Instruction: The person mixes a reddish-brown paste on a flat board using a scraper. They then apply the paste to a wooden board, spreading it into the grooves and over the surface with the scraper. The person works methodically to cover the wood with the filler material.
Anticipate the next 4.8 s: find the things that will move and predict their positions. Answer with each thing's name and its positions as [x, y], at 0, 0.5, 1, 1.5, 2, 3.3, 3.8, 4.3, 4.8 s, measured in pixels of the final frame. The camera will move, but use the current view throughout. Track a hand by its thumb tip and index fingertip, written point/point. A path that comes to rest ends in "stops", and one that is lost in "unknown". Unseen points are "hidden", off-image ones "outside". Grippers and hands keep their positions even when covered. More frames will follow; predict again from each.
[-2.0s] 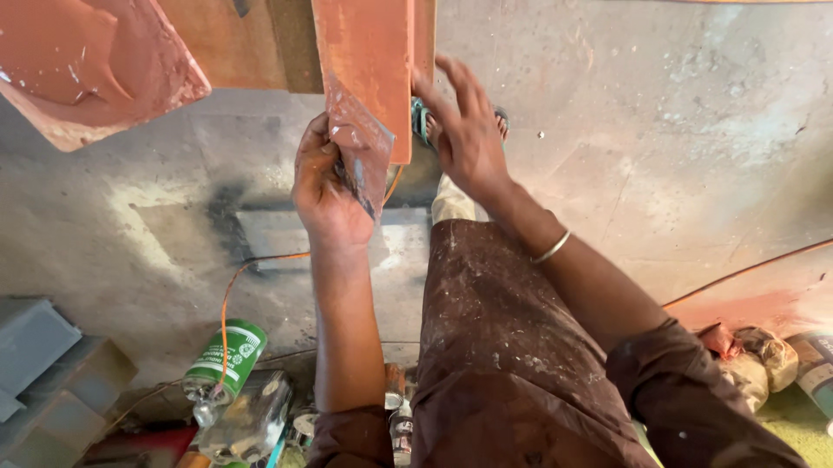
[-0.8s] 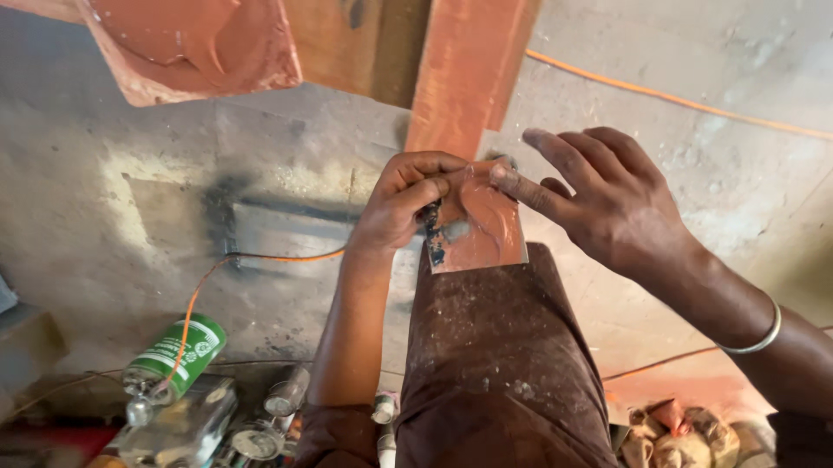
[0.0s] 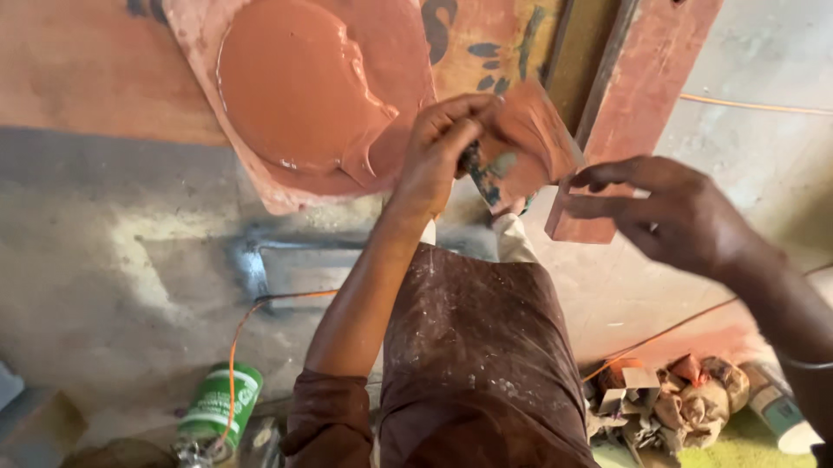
flat metal scraper blade: [523, 146] [527, 142] [490, 173] [504, 200] [517, 233] [484, 187] [478, 195] [514, 228] [548, 215]
left hand: [481, 128]/[500, 110] [486, 112]/[516, 96] [451, 142]/[478, 132] [470, 167]/[496, 157] [498, 190]/[523, 182] [442, 158]/[468, 150] [439, 168]/[466, 161] [492, 186]/[514, 181] [514, 178]/[538, 174]

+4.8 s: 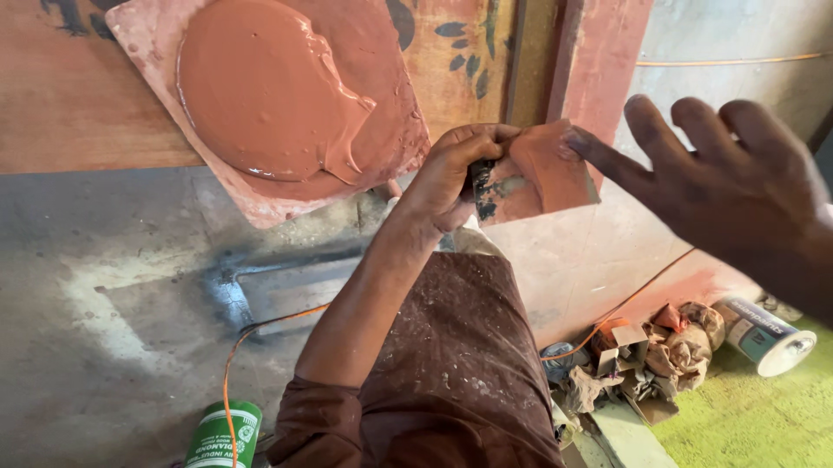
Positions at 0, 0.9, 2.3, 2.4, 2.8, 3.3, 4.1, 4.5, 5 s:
flat metal scraper blade: [536, 174] [477, 159] [581, 327] [614, 363] [613, 354] [598, 407] outside outside [578, 451]
left hand: [497, 144]/[519, 136] [438, 128]/[461, 111] [561, 291]/[576, 281] [587, 324]/[616, 306] [573, 342]/[596, 330] [555, 415]/[576, 395] outside/[704, 461] outside [524, 467]/[551, 435]
right hand: [655, 142]/[581, 130] outside [636, 279]/[608, 266] [658, 314]/[634, 307] [683, 409]/[636, 375] outside outside outside outside

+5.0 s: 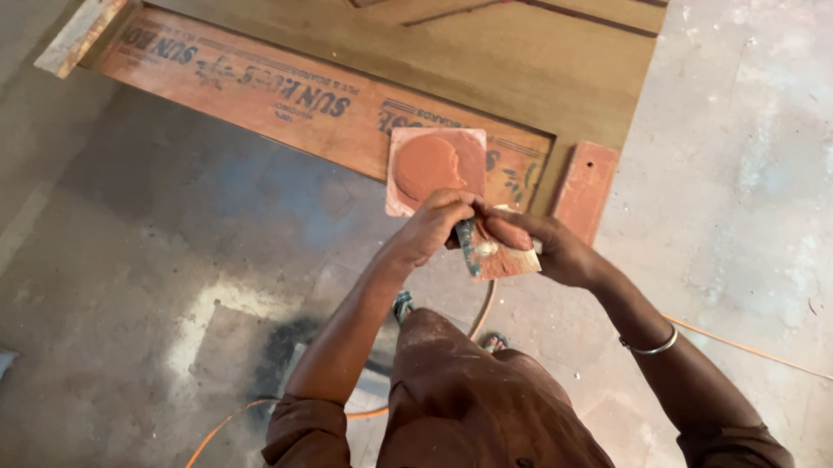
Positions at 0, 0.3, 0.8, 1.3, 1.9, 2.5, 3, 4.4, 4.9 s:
flat metal scraper blade: [498, 243] [437, 202] [360, 172] [382, 143] [434, 161] [455, 189] [434, 189] [419, 172] [453, 180]
square mixing board with reddish-brown paste: [436, 170] [436, 170] [436, 170] [436, 170] [436, 170] [448, 181] [434, 156] [427, 155] [424, 160]
left hand: [472, 210]/[487, 212] [410, 176]/[418, 178] [339, 144]/[354, 143] [363, 118]/[378, 116] [409, 146]/[421, 142] [402, 227]/[400, 225] [386, 176]/[389, 186] [379, 167]/[376, 158] [469, 110]/[479, 92]
right hand: [505, 253]/[485, 204] [447, 228]/[427, 205] [365, 177]/[345, 105] [435, 162]/[408, 129] [450, 196]/[459, 170] [453, 206]/[452, 189] [442, 173]/[451, 173] [407, 193]/[409, 183] [458, 185]/[461, 181]

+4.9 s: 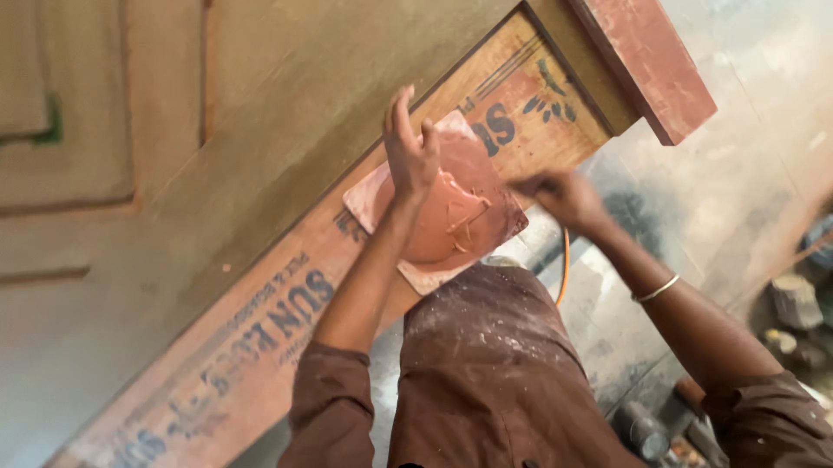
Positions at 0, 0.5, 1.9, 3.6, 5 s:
flat metal scraper blade: [519, 196] outside hidden [612, 105] [504, 199]
left hand: [426, 120]/[407, 90] outside outside unknown
right hand: [536, 196]/[524, 186] [538, 27]/outside unknown

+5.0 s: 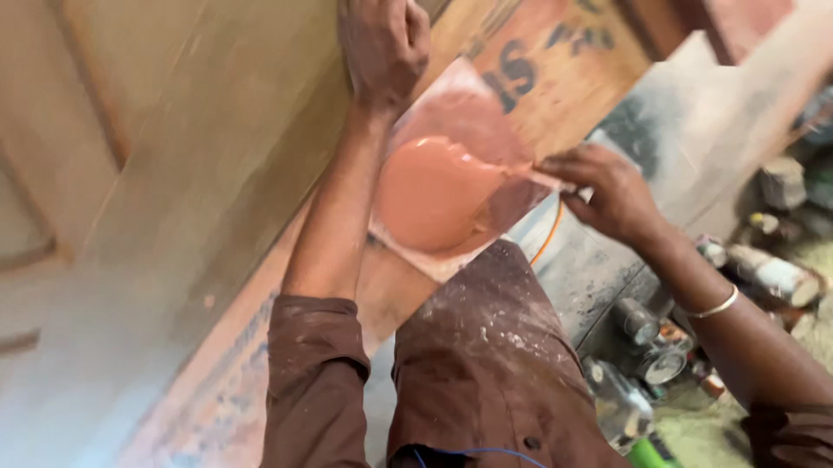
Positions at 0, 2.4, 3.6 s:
flat metal scraper blade: [536, 175] outside outside
left hand: [410, 2]/[403, 1] outside outside
right hand: [565, 191]/[541, 167] outside outside

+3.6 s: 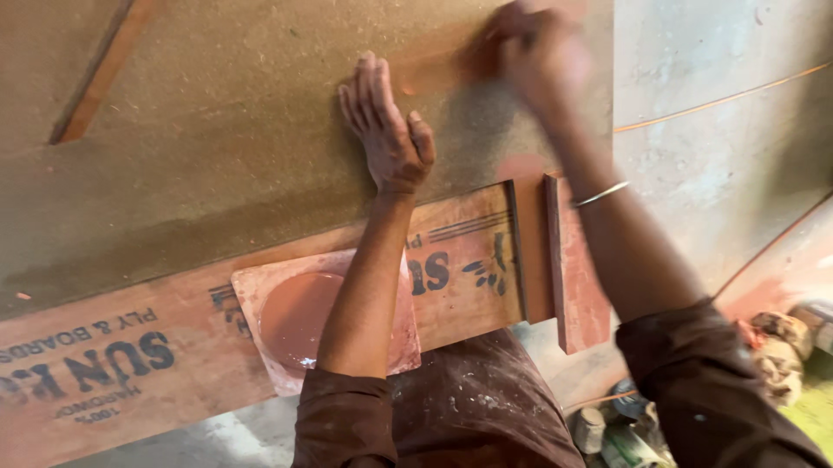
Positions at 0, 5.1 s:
flat metal scraper blade: [495, 42] [168, 133]
left hand: [411, 110]/[377, 65] [260, 157]/[217, 186]
right hand: [515, 41]/[528, 23] [169, 146]/[164, 127]

